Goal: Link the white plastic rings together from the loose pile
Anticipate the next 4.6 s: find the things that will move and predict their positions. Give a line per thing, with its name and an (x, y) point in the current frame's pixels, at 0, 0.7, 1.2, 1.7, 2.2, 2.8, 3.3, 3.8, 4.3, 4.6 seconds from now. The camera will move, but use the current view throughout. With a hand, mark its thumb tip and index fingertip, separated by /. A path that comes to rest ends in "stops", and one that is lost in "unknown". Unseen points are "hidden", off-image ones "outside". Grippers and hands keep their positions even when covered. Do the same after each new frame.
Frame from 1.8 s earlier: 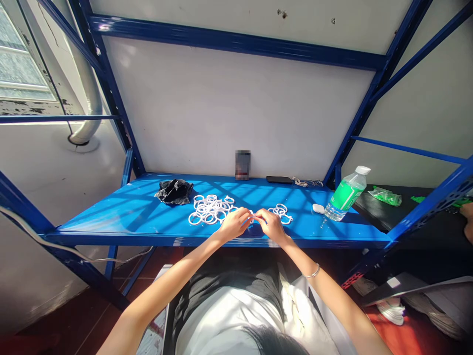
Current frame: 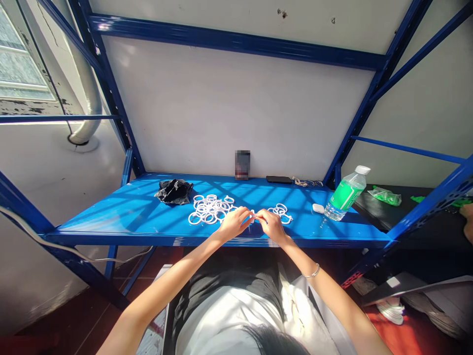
white plastic ring: (252, 215) (252, 214) (251, 213) (251, 213) (252, 213) (253, 214) (254, 219) (253, 215) (253, 223) (254, 226)
left hand: (252, 218)/(252, 216) (251, 217)/(252, 216) (250, 216)/(252, 215) (251, 216)/(252, 216) (251, 217)/(251, 216) (250, 217)/(252, 217) (253, 216)/(253, 218) (255, 215)/(253, 219) (253, 221)/(249, 228) (254, 226)/(249, 233)
right hand: (257, 216)/(255, 220) (256, 217)/(252, 218) (256, 216)/(251, 214) (256, 216)/(252, 215) (256, 217)/(250, 211) (256, 217)/(248, 208) (256, 215)/(251, 217) (255, 215)/(252, 216) (255, 222)/(257, 235) (255, 227)/(261, 238)

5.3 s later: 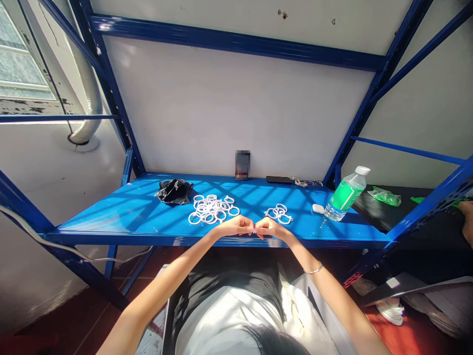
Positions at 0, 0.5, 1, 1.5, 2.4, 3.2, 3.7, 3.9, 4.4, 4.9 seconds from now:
white plastic ring: (254, 229) (254, 229) (254, 226) (253, 217) (251, 215) (253, 213) stops
left hand: (254, 229)/(250, 235) (255, 230)/(251, 236) (255, 227)/(251, 232) (252, 215)/(251, 218) (254, 213)/(250, 213) (250, 213)/(251, 215) (251, 215)/(250, 218) (251, 215)/(249, 219) (253, 216)/(249, 219) (254, 213)/(252, 214)
right hand: (255, 230)/(262, 240) (254, 231)/(263, 240) (254, 227)/(263, 236) (255, 215)/(258, 226) (254, 213)/(252, 220) (253, 218)/(253, 206) (250, 221)/(248, 209) (251, 221)/(249, 210) (251, 219)/(250, 211) (251, 217)/(252, 207)

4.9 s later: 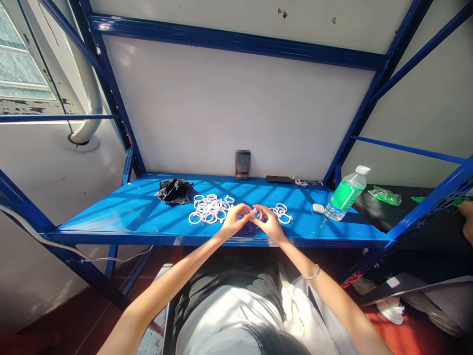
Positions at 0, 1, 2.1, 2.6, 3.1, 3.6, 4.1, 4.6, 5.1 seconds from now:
white plastic ring: (256, 213) (271, 212) hidden hidden hidden hidden hidden hidden hidden
left hand: (255, 212)/(252, 213) (215, 197)/(214, 199) (255, 221)/(255, 205) (256, 219)/(255, 208) (257, 219)/(254, 210) (256, 219)/(252, 209) (253, 216)/(252, 203) stops
right hand: (251, 216)/(252, 207) (268, 212)/(266, 209) (258, 212)/(254, 209) (256, 213)/(253, 211) (256, 213)/(255, 211) stops

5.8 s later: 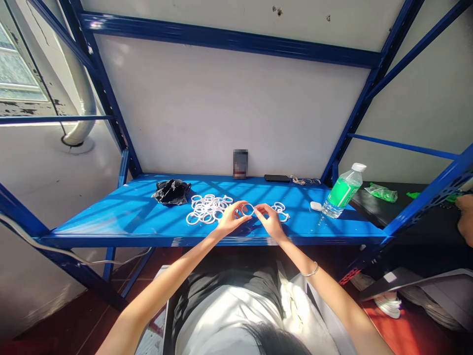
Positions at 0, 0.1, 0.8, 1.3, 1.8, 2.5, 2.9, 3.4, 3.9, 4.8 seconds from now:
left hand: (253, 215)/(250, 203) (253, 216)/(250, 204) (253, 217)/(252, 206) (253, 218)/(252, 207) (253, 218)/(252, 206) (253, 214)/(253, 207) (248, 207)/(251, 215) (247, 206)/(248, 216) (254, 216)/(251, 205) (254, 217)/(252, 209)

